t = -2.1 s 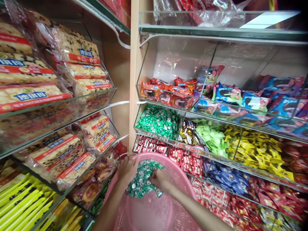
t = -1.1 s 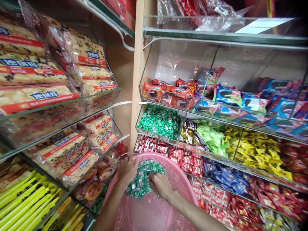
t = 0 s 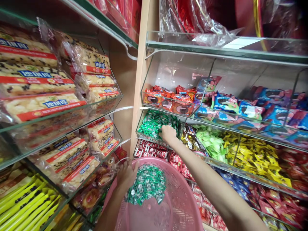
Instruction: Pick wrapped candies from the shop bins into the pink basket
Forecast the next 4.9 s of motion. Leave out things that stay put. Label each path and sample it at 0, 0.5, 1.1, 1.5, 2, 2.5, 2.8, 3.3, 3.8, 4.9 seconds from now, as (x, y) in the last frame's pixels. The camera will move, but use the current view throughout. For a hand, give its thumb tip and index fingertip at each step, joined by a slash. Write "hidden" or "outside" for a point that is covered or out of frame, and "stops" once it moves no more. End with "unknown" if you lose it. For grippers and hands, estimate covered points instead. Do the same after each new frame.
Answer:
pink plastic basket: (152, 208) (152, 210) (153, 214) (152, 213) (153, 210) (155, 208) (155, 206) (154, 208) (153, 210) (164, 217)
dark green wrapped candy: hidden (162, 142) (163, 191) (159, 189) (154, 192) hidden hidden hidden hidden hidden
dark green wrapped candy: hidden hidden hidden hidden hidden hidden hidden (162, 135) (163, 137) (169, 189)
left hand: (137, 163)/(131, 161) (139, 163)/(134, 160) (140, 163)/(134, 162) (140, 163)/(133, 163) (140, 162)/(134, 160) (141, 161)/(135, 159) (141, 161)/(136, 159) (141, 162)/(135, 158) (141, 162)/(136, 160) (154, 167)/(147, 163)
right hand: (160, 134)/(162, 131) (164, 140)/(164, 144) (163, 188)/(165, 193) (160, 185)/(162, 191) (157, 195)/(156, 197) (155, 160)/(156, 163) (163, 132)/(165, 132) (163, 135)/(164, 132) (164, 137)/(167, 136) (173, 191)/(170, 189)

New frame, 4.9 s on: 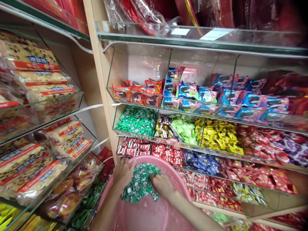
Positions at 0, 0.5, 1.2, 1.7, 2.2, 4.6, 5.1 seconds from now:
pink plastic basket: (145, 205) (162, 214) (170, 229) (172, 211) (195, 214) (180, 203) (178, 198)
left hand: (134, 161)/(129, 160) (151, 168)/(146, 166) (170, 175)/(164, 171) (169, 173)/(164, 166) (188, 173)/(180, 165) (181, 166)/(172, 165) (182, 165)/(174, 164)
right hand: (155, 180)/(153, 179) (171, 193)/(169, 192) (190, 209)/(190, 219) (191, 199)/(189, 206) (233, 199)/(230, 191) unknown

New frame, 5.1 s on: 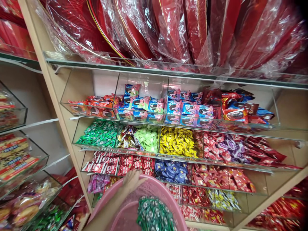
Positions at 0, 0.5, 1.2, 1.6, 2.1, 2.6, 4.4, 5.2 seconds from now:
pink plastic basket: (139, 217) (138, 209) (139, 207) (139, 211) (138, 227) (136, 230) (137, 230) (137, 223)
light green wrapped candy: hidden hidden hidden (150, 147) (138, 195) hidden hidden (132, 203)

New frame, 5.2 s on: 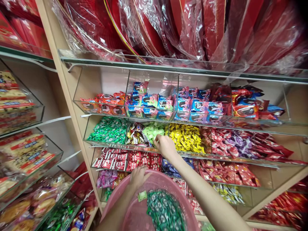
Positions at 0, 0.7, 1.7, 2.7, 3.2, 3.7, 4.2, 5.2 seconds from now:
pink plastic basket: (148, 214) (149, 216) (148, 217) (148, 209) (147, 207) (149, 218) (146, 207) (146, 201)
light green wrapped candy: (142, 196) (142, 196) (142, 202) (142, 201) (142, 201) hidden hidden hidden
light green wrapped candy: hidden (161, 140) (142, 196) (142, 194) (142, 194) hidden hidden hidden
light green wrapped candy: hidden hidden hidden (155, 133) (159, 137) (151, 171) (142, 210) (141, 206)
right hand: (155, 141)/(156, 142) (162, 139)/(162, 143) (149, 193)/(147, 194) (158, 135)/(158, 132) (158, 141)/(161, 135) unknown

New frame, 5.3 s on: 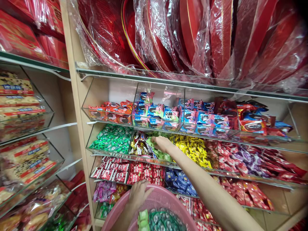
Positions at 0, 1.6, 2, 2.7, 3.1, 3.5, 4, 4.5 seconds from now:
pink plastic basket: (149, 221) outside outside (150, 229) outside outside outside (150, 229)
light green wrapped candy: (153, 139) (142, 217) (143, 215) (144, 216) (144, 213) hidden hidden hidden
light green wrapped candy: hidden hidden hidden (157, 138) (157, 146) (146, 217) hidden hidden
right hand: (157, 146)/(153, 142) outside/(144, 218) (157, 145)/(157, 137) (158, 146)/(155, 135) (158, 154)/(155, 139) (149, 229)/(148, 210) (148, 208)/(149, 202) (158, 156)/(157, 152)

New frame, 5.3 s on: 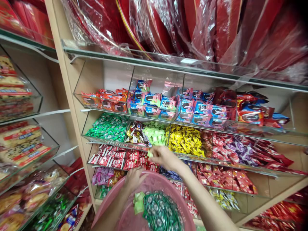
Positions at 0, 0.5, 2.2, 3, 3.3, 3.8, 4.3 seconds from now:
pink plastic basket: (144, 214) (144, 222) (142, 202) (137, 200) (136, 197) (135, 203) (130, 218)
light green wrapped candy: hidden hidden hidden hidden hidden (162, 144) (144, 169)
left hand: (148, 174)/(146, 171) (148, 174)/(146, 172) (146, 179)/(146, 172) (143, 181)/(143, 174) (141, 179)/(142, 173) stops

